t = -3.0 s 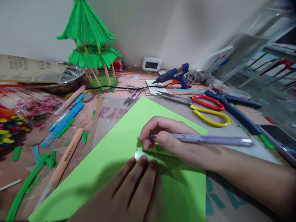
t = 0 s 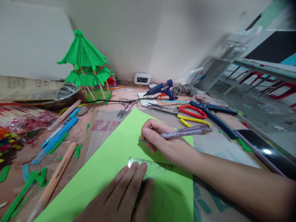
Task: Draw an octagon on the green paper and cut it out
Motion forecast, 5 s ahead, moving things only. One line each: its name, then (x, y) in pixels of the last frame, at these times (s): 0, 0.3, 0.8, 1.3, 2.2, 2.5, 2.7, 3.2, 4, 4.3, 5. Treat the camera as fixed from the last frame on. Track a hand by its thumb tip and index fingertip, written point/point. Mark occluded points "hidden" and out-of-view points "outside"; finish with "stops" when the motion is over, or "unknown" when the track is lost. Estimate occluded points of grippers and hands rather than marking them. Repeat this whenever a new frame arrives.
purple pen: (177, 134) (177, 134) (177, 139) (177, 133) (177, 135) (177, 134) (177, 135) (177, 137) (172, 140) (170, 145) (172, 130)
clear triangular ruler: hidden (145, 167) (144, 167) (143, 166) (144, 166) (144, 166) (144, 167) (143, 167) (141, 168) (139, 171) (140, 184)
right hand: (137, 130)/(145, 138) (138, 131)/(145, 138) (133, 142)/(146, 140) (136, 141)/(152, 145) (142, 143)/(158, 151) (142, 143)/(158, 152) (143, 144)/(159, 152) (142, 146)/(159, 153) (134, 148)/(152, 154) (127, 157)/(143, 157) (132, 136)/(148, 142)

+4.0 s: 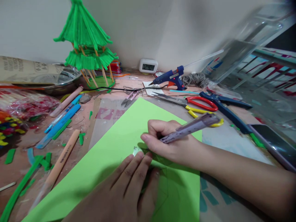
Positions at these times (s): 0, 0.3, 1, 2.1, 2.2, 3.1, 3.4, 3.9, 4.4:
green paper sheet: (131, 168) (131, 168) (131, 168) (134, 164) (135, 163) (134, 166) (136, 176) (143, 171) (143, 168)
purple pen: (185, 130) (181, 135) (186, 119) hidden hidden (187, 147) (196, 119) (204, 135) (202, 134)
clear triangular ruler: (151, 158) (149, 161) (149, 174) outside outside outside outside (143, 218) (137, 188)
left hand: (143, 189)/(155, 174) (143, 188)/(155, 174) (145, 205)/(154, 189) unknown
right hand: (141, 137)/(161, 144) (133, 146)/(150, 147) (140, 124)/(156, 131) unknown

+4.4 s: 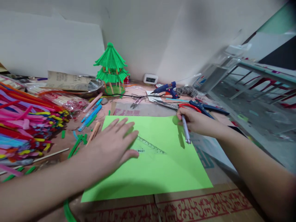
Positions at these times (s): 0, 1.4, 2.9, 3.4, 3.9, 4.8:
purple pen: (185, 128) (189, 145) (182, 159) (181, 159) (181, 159) (181, 162)
clear triangular ruler: (143, 147) hidden (153, 144) stops
right hand: (179, 126)/(181, 122) (171, 128)/(178, 126) (171, 152)/(165, 153) (171, 153)/(159, 148) (171, 152)/(161, 149) (171, 152)/(167, 154)

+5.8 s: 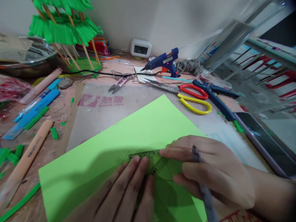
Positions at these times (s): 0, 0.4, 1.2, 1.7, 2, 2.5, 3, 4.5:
purple pen: (203, 185) (199, 181) (196, 180) (195, 179) (193, 180) (193, 181) hidden (194, 132)
left hand: (140, 203)/(149, 177) (143, 201)/(151, 170) (142, 199)/(149, 170) (136, 201)/(149, 177) (136, 205)/(148, 178) (136, 204)/(151, 172) stops
right hand: (177, 175)/(180, 177) (176, 174)/(175, 172) (173, 170)/(173, 169) (171, 169)/(170, 167) (171, 167)/(170, 166) (171, 170)/(172, 169) unknown

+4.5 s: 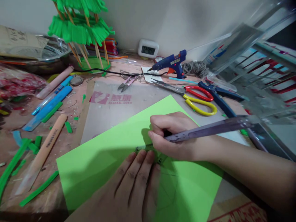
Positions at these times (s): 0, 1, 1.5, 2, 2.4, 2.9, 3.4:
green paper sheet: (140, 162) (140, 162) (140, 162) (144, 153) (142, 148) (142, 80) (148, 98)
purple pen: (203, 131) (199, 105) (174, 95) (220, 129) (205, 122) outside hidden
left hand: (145, 194)/(158, 167) (143, 197)/(156, 170) (133, 147)/(134, 133) (112, 152)/(108, 133) (109, 140)/(108, 128) (42, 55)/(47, 47) (86, 88)/(88, 85)
right hand: (153, 135)/(170, 138) (153, 115)/(172, 120) (143, 98)/(145, 106) (188, 113)/(183, 107) (187, 108)/(191, 105) (275, 107)/(272, 100) unknown

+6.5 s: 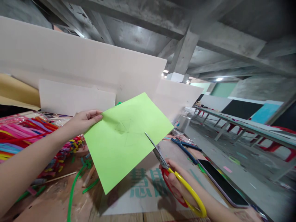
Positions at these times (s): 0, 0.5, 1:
green paper sheet: (127, 136) (129, 145) (132, 141)
right hand: (168, 174)/(160, 172) (177, 178)/(160, 174) (172, 176)/(162, 178)

